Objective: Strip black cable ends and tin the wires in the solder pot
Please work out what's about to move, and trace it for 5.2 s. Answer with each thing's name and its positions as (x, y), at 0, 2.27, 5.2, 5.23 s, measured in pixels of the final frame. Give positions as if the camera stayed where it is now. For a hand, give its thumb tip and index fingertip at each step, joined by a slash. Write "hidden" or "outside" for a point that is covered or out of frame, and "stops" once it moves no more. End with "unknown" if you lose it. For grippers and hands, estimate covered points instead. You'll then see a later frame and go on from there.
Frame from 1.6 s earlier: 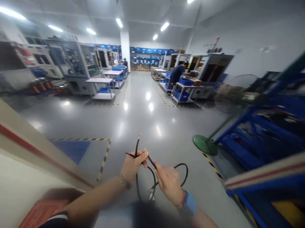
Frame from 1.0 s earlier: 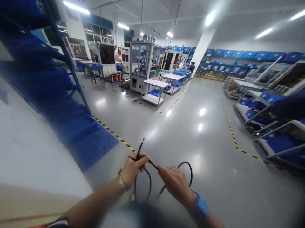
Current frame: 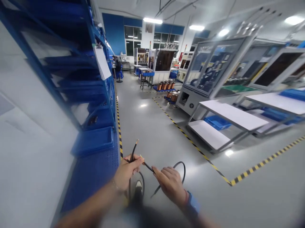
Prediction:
black cable with stripped ends: (183, 165) (149, 73) hidden hidden
right hand: (156, 175)/(152, 169) (145, 74)/(145, 75) unknown

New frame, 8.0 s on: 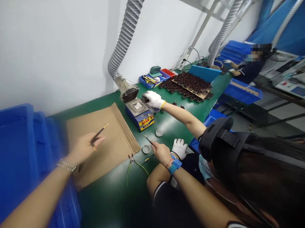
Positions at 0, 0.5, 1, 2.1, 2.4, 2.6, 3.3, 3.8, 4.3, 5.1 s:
black cable with stripped ends: (152, 144) (163, 137) hidden (140, 105) (140, 104) (141, 105) (152, 117) (113, 159) (111, 164) (122, 161)
black cable with stripped ends: (94, 139) (97, 140) (99, 140) (97, 140) (97, 141) (97, 141) (86, 163) (101, 166) (100, 178) (100, 170)
left hand: (104, 139)/(103, 139) (108, 139)/(106, 140) (109, 141)/(107, 141) (106, 138)/(105, 141) (106, 138)/(105, 141) (106, 137)/(105, 141) (92, 129)/(95, 130) (106, 136)/(109, 134) (100, 130)/(101, 134) (104, 134)/(106, 133)
right hand: (152, 145)/(151, 143) (164, 132)/(160, 132) unknown

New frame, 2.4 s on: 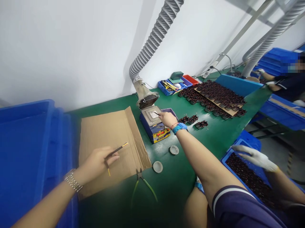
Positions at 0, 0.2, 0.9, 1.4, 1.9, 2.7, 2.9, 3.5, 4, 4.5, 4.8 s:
black cable with stripped ends: (159, 115) (159, 116) (184, 147) (123, 191) (121, 202) (134, 198) (138, 202) (127, 210) (152, 189) (128, 184) (128, 184)
black cable with stripped ends: (107, 158) (107, 158) (92, 190) (108, 201) (105, 220) (106, 208) (111, 210) outside outside stops
left hand: (118, 156)/(117, 159) (119, 156)/(116, 159) (105, 145)/(108, 145) (120, 160)/(123, 155) (114, 149)/(114, 154) (118, 156)/(119, 154) (128, 171)/(131, 170) (120, 165)/(119, 164) (118, 165)/(114, 166) (120, 165)/(116, 168) (120, 163)/(118, 167)
right hand: (159, 117)/(159, 115) (159, 118)/(158, 117) (154, 147)/(150, 135) (131, 145)/(129, 147) (118, 161)/(118, 159) (133, 153)/(132, 150) (129, 158)/(126, 151) (127, 180)/(118, 172) (124, 182)/(116, 170) (131, 188)/(128, 172) (129, 188)/(125, 174)

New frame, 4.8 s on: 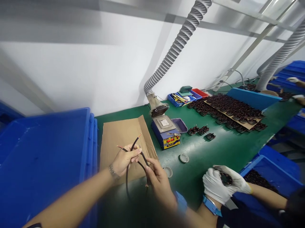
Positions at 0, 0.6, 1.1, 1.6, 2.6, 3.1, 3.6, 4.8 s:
black cable with stripped ends: (147, 165) (156, 168) (174, 187) (175, 190) (157, 174) (159, 174) (159, 173) (182, 189)
black cable with stripped ends: (128, 191) (129, 182) (132, 162) (131, 157) (133, 187) (132, 159) (128, 182) (135, 182)
left hand: (142, 149)/(140, 152) (144, 155)/(145, 156) (142, 157)/(144, 155) (142, 156)/(141, 159) (145, 157)/(141, 164) (144, 161)/(144, 161) (143, 160)/(141, 162) (143, 153)/(142, 157)
right hand: (148, 168)/(144, 160) (158, 173)/(154, 165) (162, 172)/(158, 168) (163, 175)/(158, 170) (160, 180)/(155, 174) (161, 178)/(157, 173) (162, 179)/(158, 172) (180, 165)/(178, 163)

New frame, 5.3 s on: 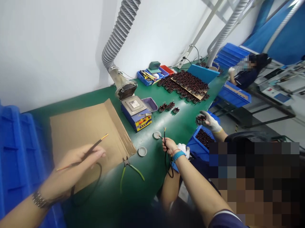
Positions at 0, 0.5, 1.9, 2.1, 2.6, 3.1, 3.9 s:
black cable with stripped ends: (169, 174) hidden hidden (135, 100) (135, 135) (101, 147) (47, 166)
black cable with stripped ends: (93, 190) (92, 188) (85, 151) (83, 152) (86, 161) (69, 181) (72, 212)
left hand: (103, 154)/(102, 158) (102, 155)/(99, 159) (95, 151)/(95, 159) (95, 152)/(95, 160) (96, 164)/(99, 170) (85, 144)/(90, 153) (104, 152)/(117, 151)

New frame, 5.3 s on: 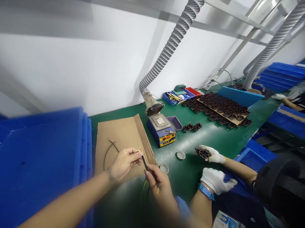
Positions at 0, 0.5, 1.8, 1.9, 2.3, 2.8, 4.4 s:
black cable with stripped ends: (147, 168) (153, 170) (159, 178) (160, 179) (163, 176) (163, 177) (194, 215)
left hand: (143, 153)/(140, 157) (143, 160)/(141, 161) (145, 168)/(146, 170) (143, 164)/(144, 168) (142, 165)/(145, 166) (141, 161)/(141, 166) (142, 159)/(142, 162)
right hand: (147, 173)/(143, 168) (153, 174)/(149, 173) (163, 181)/(160, 183) (164, 181)/(160, 183) (165, 179)/(160, 179) (164, 179)/(159, 179) (181, 158)/(180, 161)

